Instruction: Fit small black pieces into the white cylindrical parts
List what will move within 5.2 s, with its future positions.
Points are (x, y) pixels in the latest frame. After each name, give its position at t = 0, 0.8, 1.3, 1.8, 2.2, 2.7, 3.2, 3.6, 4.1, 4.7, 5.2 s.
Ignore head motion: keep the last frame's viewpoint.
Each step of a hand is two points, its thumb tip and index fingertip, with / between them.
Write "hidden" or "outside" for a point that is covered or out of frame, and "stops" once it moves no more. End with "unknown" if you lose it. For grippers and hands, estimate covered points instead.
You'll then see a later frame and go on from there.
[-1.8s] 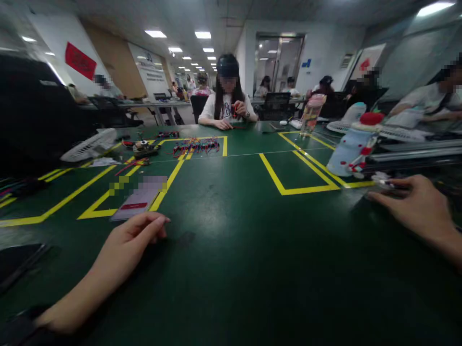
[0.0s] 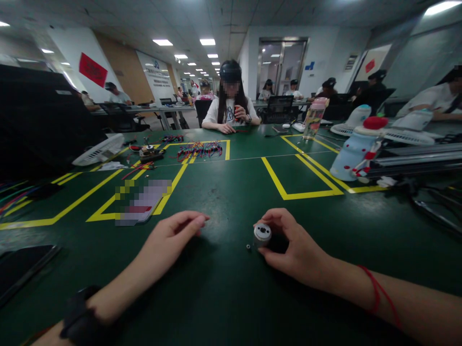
silver-white cylindrical motor: (262, 236) (391, 200) (391, 201) (391, 201) (391, 201) (391, 201) (391, 201) (391, 201) (393, 200) (325, 208) (257, 241)
small dark metal gear: (248, 247) (248, 247) hidden hidden hidden hidden hidden hidden hidden hidden (258, 233)
left hand: (203, 220)/(207, 221) (166, 221)/(171, 227) (169, 229)/(170, 232) (170, 227)/(172, 230) (168, 228)/(170, 230) (167, 228)/(170, 230) (166, 228)/(169, 229) (165, 229)/(169, 230) (167, 230)/(171, 232) (169, 226)/(172, 229) (183, 227)/(186, 226)
right hand: (264, 252)/(262, 222) (386, 200)/(399, 185) (249, 248)/(248, 246) (405, 195)/(412, 195) (400, 190)/(405, 193) (406, 190)/(417, 192) (403, 192)/(415, 194) (398, 198)/(411, 195) (384, 202)/(403, 194) (324, 218)/(327, 197) (258, 264)/(257, 216)

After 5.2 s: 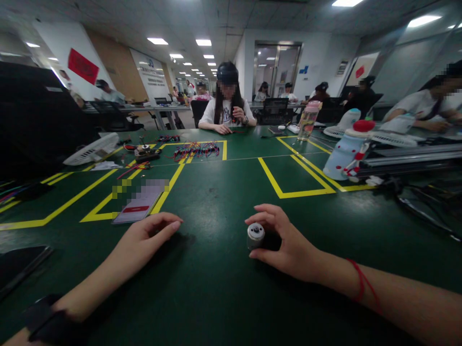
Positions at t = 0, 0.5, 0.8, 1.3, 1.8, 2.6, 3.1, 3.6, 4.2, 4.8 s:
silver-white cylindrical motor: (255, 236) (256, 235) (259, 232) (259, 232) (363, 191) (379, 197) stops
small dark metal gear: (256, 229) (255, 216) (248, 240) (247, 242) (247, 242) (247, 242) hidden hidden hidden hidden
left hand: (182, 225)/(185, 224) (250, 217)/(255, 217) (246, 242)/(251, 239) (164, 209)/(171, 213) (154, 208)/(166, 215) (154, 209)/(165, 217) (159, 208)/(168, 217) stops
right hand: (256, 259)/(255, 213) (255, 255)/(255, 219) (258, 247)/(258, 217) (256, 247)/(253, 223) (353, 193)/(359, 180) (259, 249)/(252, 233) unknown

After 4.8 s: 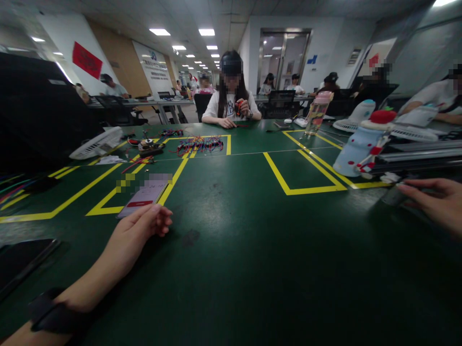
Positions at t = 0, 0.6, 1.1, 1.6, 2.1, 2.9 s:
silver-white cylindrical motor: (393, 194) (350, 191) (260, 231) (261, 231) (262, 231) (332, 194)
small dark metal gear: hidden hidden hidden (262, 215) (249, 242) (249, 242)
left hand: (162, 206)/(170, 214) (165, 206)/(172, 214) (183, 213)/(187, 217) (258, 216)/(262, 218) (251, 243)/(251, 233) (165, 211)/(173, 219)
right hand: (400, 190)/(410, 189) (351, 199)/(357, 182) (266, 246)/(259, 220) (264, 246)/(263, 209) (265, 245)/(263, 210) (328, 198)/(334, 184)

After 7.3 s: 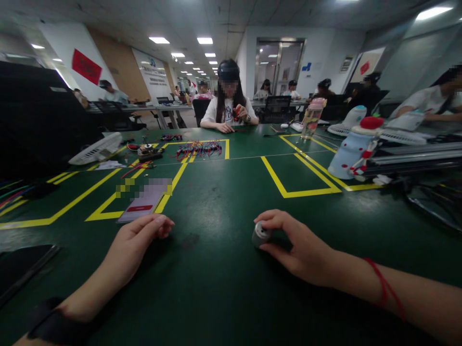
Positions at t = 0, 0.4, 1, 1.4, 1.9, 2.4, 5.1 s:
silver-white cylindrical motor: (261, 235) (259, 234) (259, 236) (265, 234) (279, 221) (393, 198) (389, 200)
small dark metal gear: hidden (260, 227) (254, 216) (251, 247) (251, 247) (251, 247) hidden
left hand: (165, 218)/(170, 224) (237, 229)/(244, 223) (251, 220)/(255, 222) (243, 240)/(248, 233) (174, 217)/(177, 224) (169, 210)/(176, 220) (169, 217)/(176, 224)
right hand: (270, 248)/(264, 228) (265, 251)/(263, 218) (264, 251)/(265, 220) (267, 247)/(266, 218) (281, 230)/(280, 208) (383, 198)/(401, 187) (395, 191)/(408, 193)

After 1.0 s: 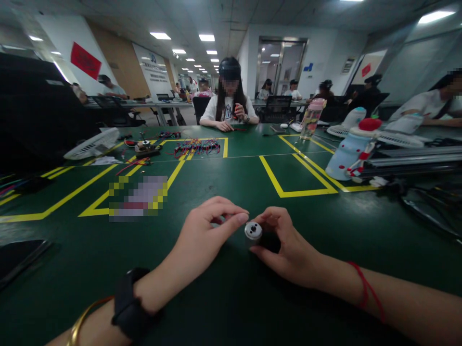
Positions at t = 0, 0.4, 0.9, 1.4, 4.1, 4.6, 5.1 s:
silver-white cylindrical motor: (253, 235) (259, 233) (274, 221) (388, 200) stops
small dark metal gear: (249, 215) (246, 246) (246, 246) (246, 246) hidden hidden hidden
left hand: (245, 219)/(250, 221) (237, 239)/(243, 232) (169, 214)/(172, 221) (164, 208)/(171, 218) (164, 214)/(171, 222) stops
right hand: (259, 250)/(260, 219) (261, 247)/(262, 217) (276, 230)/(276, 207) (379, 199)/(397, 189) (391, 193)/(404, 195) (394, 190)/(407, 194) (384, 201)/(403, 196)

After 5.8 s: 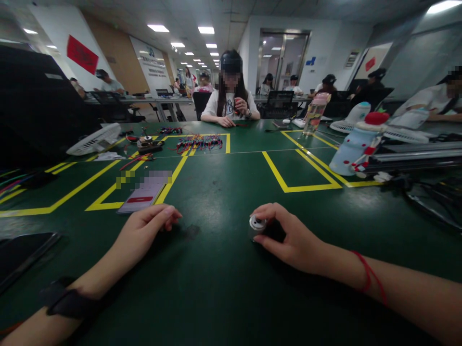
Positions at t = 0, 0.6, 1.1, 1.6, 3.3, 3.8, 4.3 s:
silver-white cylindrical motor: (257, 227) (258, 226) (266, 223) (274, 215) (390, 196) stops
small dark metal gear: hidden (258, 212) (252, 235) (252, 235) hidden hidden hidden
left hand: (172, 209)/(178, 217) (254, 212)/(258, 214) (236, 221)/(238, 220) (165, 203)/(167, 208) (168, 204)/(169, 209) stops
right hand: (259, 239)/(254, 218) (259, 240)/(261, 212) (263, 232)/(263, 209) (274, 221)/(271, 204) unknown

